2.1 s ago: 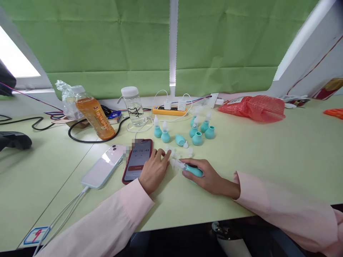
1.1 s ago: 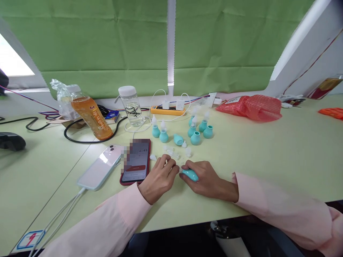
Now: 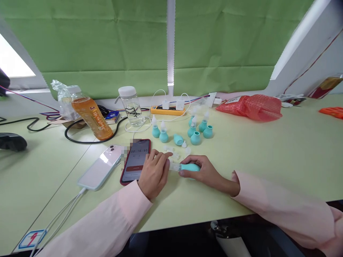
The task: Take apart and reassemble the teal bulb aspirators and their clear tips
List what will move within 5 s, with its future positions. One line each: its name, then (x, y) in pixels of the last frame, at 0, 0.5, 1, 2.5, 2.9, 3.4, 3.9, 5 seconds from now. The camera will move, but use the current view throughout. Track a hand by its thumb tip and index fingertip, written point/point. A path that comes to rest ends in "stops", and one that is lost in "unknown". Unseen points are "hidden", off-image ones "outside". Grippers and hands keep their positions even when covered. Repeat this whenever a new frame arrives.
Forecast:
teal aspirator bulb: (191, 168) (193, 181) (200, 154) (195, 146) stops
teal aspirator bulb: (191, 131) (191, 131) (191, 131) (211, 112) (189, 180) (197, 173) (192, 179) (194, 185)
clear aspirator nozzle: (175, 166) (178, 180) (177, 176) (181, 167) hidden hidden hidden hidden
clear aspirator nozzle: (193, 124) (193, 124) (193, 124) (225, 100) (179, 178) (183, 163) (180, 164) (180, 168)
left hand: (169, 162)/(173, 157) (181, 173)/(170, 188) (183, 178)/(179, 179) (177, 172)/(176, 169) (180, 174)/(173, 184) (173, 166)/(170, 161) (175, 167)/(175, 159) (174, 178)/(179, 173)
right hand: (179, 176)/(181, 169) (182, 190)/(183, 184) (195, 162)/(192, 156) (220, 109)/(212, 103) (178, 190)/(179, 181) (186, 162)/(182, 171) (180, 169)/(179, 167) (180, 178)/(184, 175)

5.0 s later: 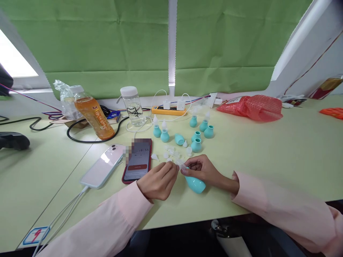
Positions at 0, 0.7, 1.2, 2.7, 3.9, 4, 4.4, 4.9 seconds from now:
teal aspirator bulb: (196, 183) (197, 183) (197, 183) (200, 182) (194, 171) (193, 171) (190, 177) (191, 182)
clear aspirator nozzle: (182, 167) (182, 168) (182, 167) (182, 167) (181, 161) (179, 162) (177, 175) (179, 182)
left hand: (176, 177)/(180, 172) (175, 172)/(180, 167) (175, 172)/(179, 170) (177, 174)/(181, 171) (166, 161)/(173, 158) (166, 161)/(173, 157) (180, 170)/(172, 175) (181, 175)/(171, 187)
right hand: (181, 177)/(186, 174) (181, 172)/(183, 174) (181, 171)/(184, 174) (182, 171)/(186, 176) (185, 162)/(182, 165) (184, 162)/(179, 166) (178, 184)/(179, 180) (180, 196)/(187, 192)

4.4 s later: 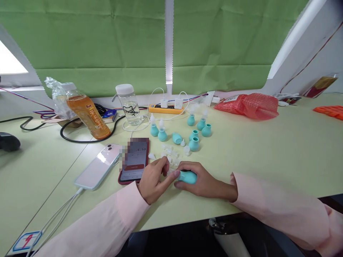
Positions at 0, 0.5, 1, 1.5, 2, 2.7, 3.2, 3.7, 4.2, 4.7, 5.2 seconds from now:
teal aspirator bulb: (188, 177) (188, 182) (205, 159) (216, 144) (209, 141) stops
teal aspirator bulb: (201, 125) (201, 125) (201, 125) (201, 125) (201, 125) (201, 125) (195, 146) (184, 182) (188, 176) (192, 168) (190, 171)
clear aspirator nozzle: (174, 174) (176, 182) (158, 162) (167, 181) (177, 169) (180, 170) (180, 170) hidden hidden hidden hidden
clear aspirator nozzle: (204, 116) (204, 116) (204, 116) (204, 116) (204, 116) (204, 115) (219, 119) (178, 181) (181, 170) (179, 165) (176, 169)
left hand: (177, 170)/(170, 175) (179, 174)/(168, 187) (166, 161)/(159, 166) (170, 189)/(170, 183) (172, 173)/(175, 164) (174, 173)/(177, 164) (175, 173)/(175, 166) (179, 173)/(167, 187) (176, 171)/(166, 172) (171, 166)/(175, 165) (177, 172)/(180, 167)
right hand: (176, 184)/(176, 179) (177, 195)/(185, 191) (195, 166)/(190, 161) (208, 142)/(208, 139) (207, 137)/(208, 134) (198, 124)/(198, 116) (209, 130)/(202, 125) (187, 191)/(187, 195) (189, 180)/(188, 184) (182, 173)/(179, 161) (180, 176)/(176, 164)

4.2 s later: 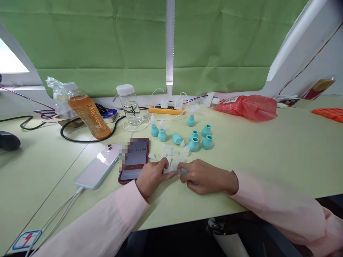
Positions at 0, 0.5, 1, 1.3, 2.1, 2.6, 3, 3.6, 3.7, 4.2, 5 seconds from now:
teal aspirator bulb: (188, 176) (192, 168) (190, 171) (190, 170) (190, 171) (191, 170) (191, 162) (188, 178) (187, 180) (192, 179) (196, 143)
clear aspirator nozzle: (181, 170) (179, 165) (176, 169) (177, 168) (177, 166) (178, 163) (177, 156) (174, 179) (174, 182) (174, 187) hidden
left hand: (176, 171)/(166, 172) (170, 167)/(174, 165) (177, 172)/(179, 167) (176, 170)/(179, 165) (173, 171)/(175, 171) (169, 164)/(171, 168) (170, 165)/(170, 170) (182, 184)/(176, 178) (182, 183)/(174, 184) (175, 175)/(168, 191) (173, 172)/(177, 157)
right hand: (189, 180)/(188, 184) (182, 173)/(178, 161) (179, 177)/(176, 164) (179, 174)/(175, 166) (181, 172)/(177, 164) (182, 171)/(178, 163) (181, 164)/(179, 157) (177, 187)/(179, 180) (177, 191)/(180, 184) (186, 189)/(183, 182) (197, 140)/(198, 137)

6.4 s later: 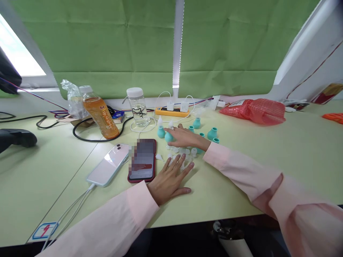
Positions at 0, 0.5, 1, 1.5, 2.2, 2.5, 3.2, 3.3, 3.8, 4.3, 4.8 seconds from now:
teal aspirator bulb: (169, 137) (198, 151) (195, 181) (197, 179) (198, 173) (198, 173) (197, 174) (198, 173) (197, 171) (200, 173) (202, 166)
clear aspirator nozzle: (171, 126) (189, 149) (186, 179) (184, 171) (184, 166) (184, 165) (184, 166) (184, 165) (184, 167) (185, 168) (188, 162)
left hand: (191, 193)/(194, 165) (181, 171)/(179, 175) (181, 162)/(176, 183) (180, 173)/(182, 165) (183, 169)/(186, 165) (179, 169)/(184, 168) (178, 169)/(181, 167) (177, 169)/(181, 167) (182, 172)/(187, 167) (180, 188)/(189, 179) (177, 169)/(184, 169)
right hand: (169, 142)/(165, 129) (198, 161)/(192, 162) (195, 189)/(192, 192) (190, 182)/(185, 167) (190, 174)/(189, 169) (190, 173)/(193, 172) (191, 173)/(193, 175) (190, 173)/(192, 172) (189, 173)/(194, 171) (191, 172)/(198, 171) (193, 169)/(196, 163)

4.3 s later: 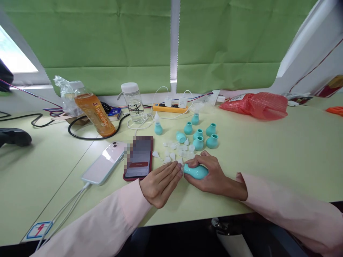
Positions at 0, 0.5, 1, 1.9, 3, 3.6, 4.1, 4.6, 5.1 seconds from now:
teal aspirator bulb: (197, 171) (199, 164) (196, 172) (200, 200) (206, 151) stops
teal aspirator bulb: (196, 119) (196, 119) (196, 119) (196, 119) (196, 119) (196, 119) (225, 99) (190, 188) (195, 179)
clear aspirator nozzle: (181, 166) (184, 160) (179, 170) (188, 214) (196, 165) (196, 165) (196, 165) (196, 165) hidden
clear aspirator nozzle: (197, 110) (197, 110) (197, 110) (197, 110) (197, 110) (197, 110) (249, 73) (184, 186) (185, 171)
left hand: (175, 187)/(185, 177) (174, 167)/(181, 166) (175, 172)/(177, 163) (187, 217)/(179, 216) (178, 171)/(177, 169) (180, 174)/(179, 168) (178, 175)/(180, 171) (180, 167)/(171, 190) (172, 160)/(178, 149)
right hand: (188, 170)/(195, 169) (190, 166)/(193, 160) (187, 176)/(188, 168) (205, 230)/(197, 214) (209, 152)/(204, 148) (195, 118)/(191, 108) (221, 97)/(208, 92) (194, 194)/(194, 199) (192, 185)/(179, 172)

